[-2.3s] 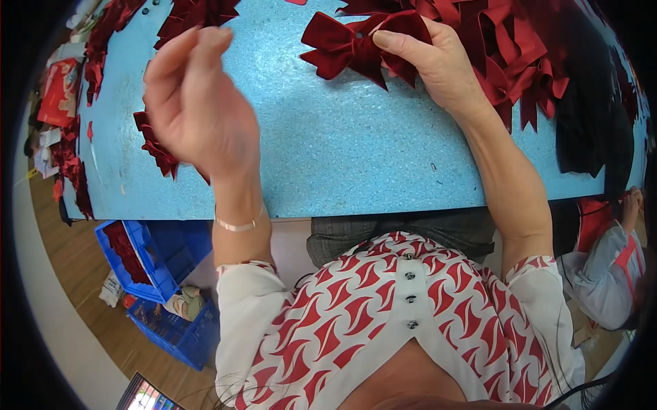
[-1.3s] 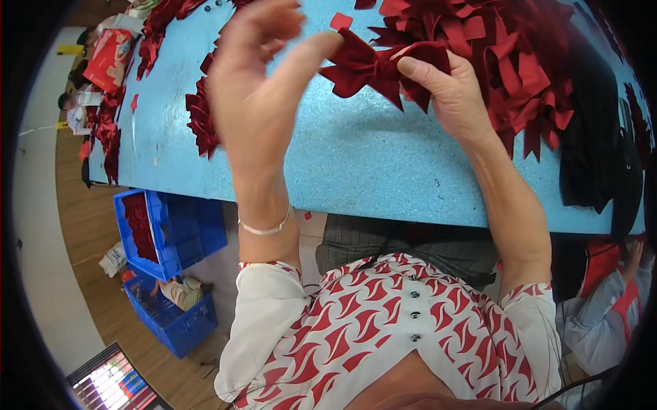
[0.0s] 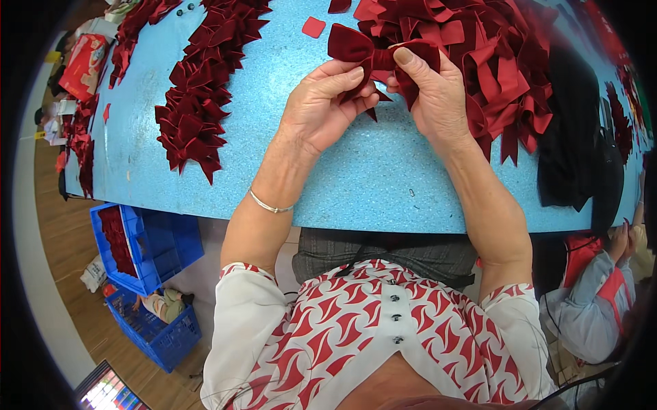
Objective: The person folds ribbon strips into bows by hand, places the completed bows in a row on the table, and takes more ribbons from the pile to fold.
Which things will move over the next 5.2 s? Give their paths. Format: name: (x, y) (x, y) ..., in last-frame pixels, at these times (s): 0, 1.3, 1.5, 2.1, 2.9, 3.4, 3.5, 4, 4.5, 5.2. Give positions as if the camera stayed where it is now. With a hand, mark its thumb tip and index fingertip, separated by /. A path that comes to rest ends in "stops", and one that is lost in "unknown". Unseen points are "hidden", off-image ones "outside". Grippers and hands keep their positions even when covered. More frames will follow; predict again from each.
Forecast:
dark red velvet bow: (382, 59) (374, 66) (376, 66) (368, 56) (371, 74) (365, 74) (369, 74) (352, 64) (360, 70) (368, 73)
left hand: (359, 67)/(362, 65) (367, 72)/(377, 69) (367, 69)/(370, 61) (352, 53)/(351, 46) (363, 70)/(362, 64) (355, 69)/(358, 63) (357, 70)/(361, 64) (343, 62)/(347, 56) (347, 64)/(352, 63) (331, 54)/(335, 47)
right hand: (403, 52)/(398, 47) (386, 68)/(379, 66) (390, 66)/(385, 66) (401, 50)/(402, 44) (385, 79)/(389, 79) (385, 77)/(390, 79) (385, 76)/(390, 79) (378, 71)/(390, 73) (372, 71)/(367, 76) (387, 67)/(387, 75)

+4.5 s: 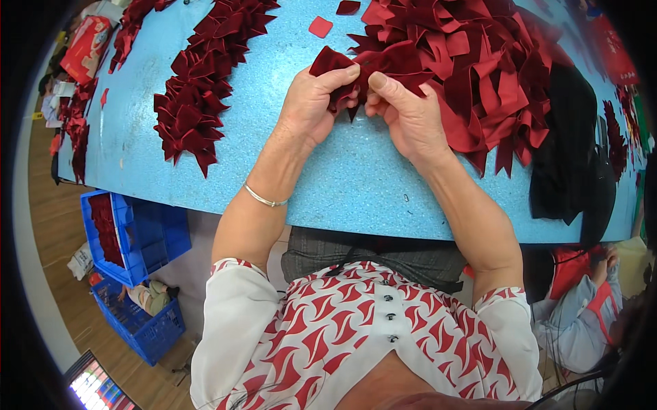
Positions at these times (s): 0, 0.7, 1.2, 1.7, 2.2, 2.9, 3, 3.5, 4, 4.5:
dark red velvet bow: (364, 74) (373, 77) (370, 74) (367, 78) (367, 86) (366, 84) (369, 83) (374, 71) (379, 76) (376, 79)
left hand: (351, 67)/(356, 65) (338, 55)/(341, 49) (350, 79)/(348, 72) (348, 83)/(346, 76) (356, 84)/(356, 80) (335, 58)/(338, 47) (336, 57)/(336, 41) (366, 73)/(366, 65) (369, 74)/(369, 67) (365, 73)/(369, 69)
right hand: (376, 75)/(371, 80) (391, 72)/(390, 80) (387, 77)/(385, 72) (384, 79)/(382, 73) (384, 76)/(379, 73) (386, 76)/(381, 77) (384, 78)/(379, 78) (389, 71)/(379, 69) (397, 71)/(385, 65) (391, 69)/(378, 68)

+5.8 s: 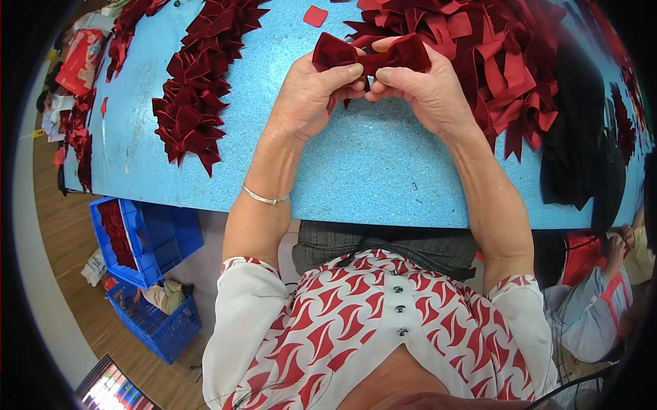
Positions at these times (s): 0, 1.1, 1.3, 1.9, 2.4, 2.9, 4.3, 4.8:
dark red velvet bow: (370, 65) (384, 76) (374, 64) (376, 68) (369, 68) (372, 60) (346, 56) (345, 58)
left hand: (358, 67)/(361, 56) (374, 77)/(373, 70) (362, 69)/(362, 61) (363, 73)/(364, 66) (362, 71)/(364, 63) (363, 64)/(365, 56) (341, 61)/(343, 54) (342, 61)/(344, 54)
right hand: (383, 69)/(375, 50) (398, 50)/(388, 58) (406, 43)/(390, 53) (392, 57)/(382, 48) (396, 48)/(379, 48) (389, 59)/(378, 56) (362, 65)/(359, 64) (360, 62)/(350, 60)

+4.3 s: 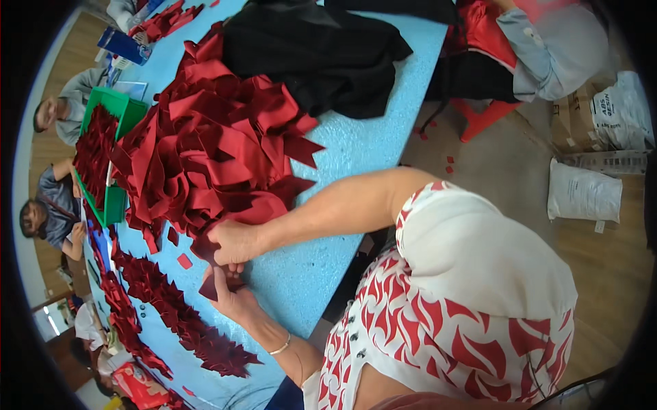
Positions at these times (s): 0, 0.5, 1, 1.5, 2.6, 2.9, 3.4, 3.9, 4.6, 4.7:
dark red velvet bow: (212, 266) (214, 268) (214, 265) (209, 275) (217, 258) (219, 256) (218, 266) (230, 261) (219, 260) (217, 259)
left hand: (215, 272)/(212, 265) (215, 273)/(211, 266) (216, 269)/(213, 263) (210, 277)/(207, 271) (220, 264)/(212, 262) (221, 265)/(215, 261) (216, 271)/(214, 261) (228, 268)/(225, 257) (223, 269)/(218, 260) (220, 269)/(217, 260)
right hand: (221, 260)/(221, 257) (218, 260)/(217, 262) (217, 256)/(218, 260) (207, 262)/(206, 252) (218, 249)/(223, 252) (222, 249)/(226, 251) (202, 235)/(204, 236) (205, 232)/(213, 238) (213, 252)/(205, 248) (212, 251)/(205, 247)

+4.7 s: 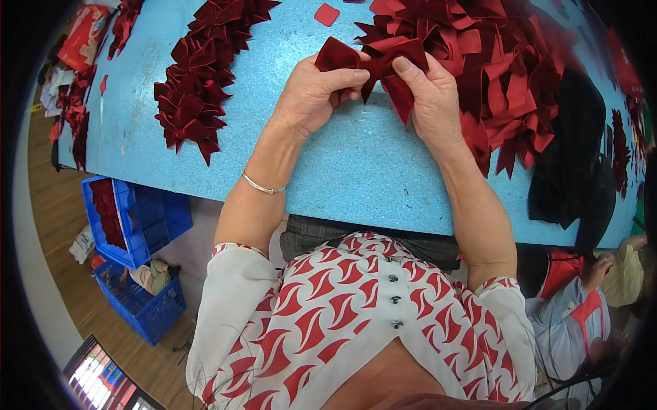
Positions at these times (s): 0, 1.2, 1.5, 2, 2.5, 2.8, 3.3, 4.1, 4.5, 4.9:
dark red velvet bow: (378, 68) outside outside hidden hidden hidden hidden hidden hidden hidden
left hand: (366, 75)/(368, 64) outside outside unknown
right hand: (399, 64)/(389, 48) (406, 60)/(398, 60) (400, 61)/(394, 61) (396, 62)/(392, 63) (387, 51)/(384, 55) (385, 56)/(380, 61) (360, 56)/(357, 61) (351, 57)/(348, 61) (352, 63)/(349, 67) (355, 65)/(352, 67)

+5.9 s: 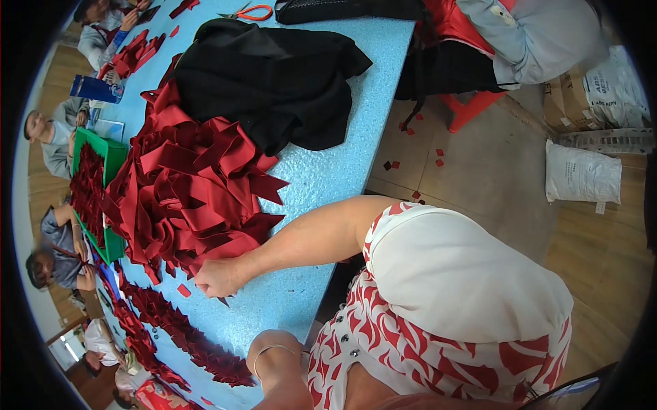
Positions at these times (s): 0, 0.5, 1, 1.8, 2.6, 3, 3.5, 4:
red ribbon strip: hidden hidden hidden hidden (180, 257) (206, 188) (179, 219) (242, 290)
left hand: outside outside outside outside (188, 279)/(178, 276) (218, 227)/(206, 224) (213, 229)/(203, 221) (209, 218)/(187, 222)
right hand: (211, 294)/(214, 293) (212, 295)/(215, 293) (214, 293)/(215, 292) (213, 293)/(215, 293) (168, 255)/(164, 250) (175, 177)/(179, 180) (95, 223)/(89, 223) (297, 302)/(298, 296)

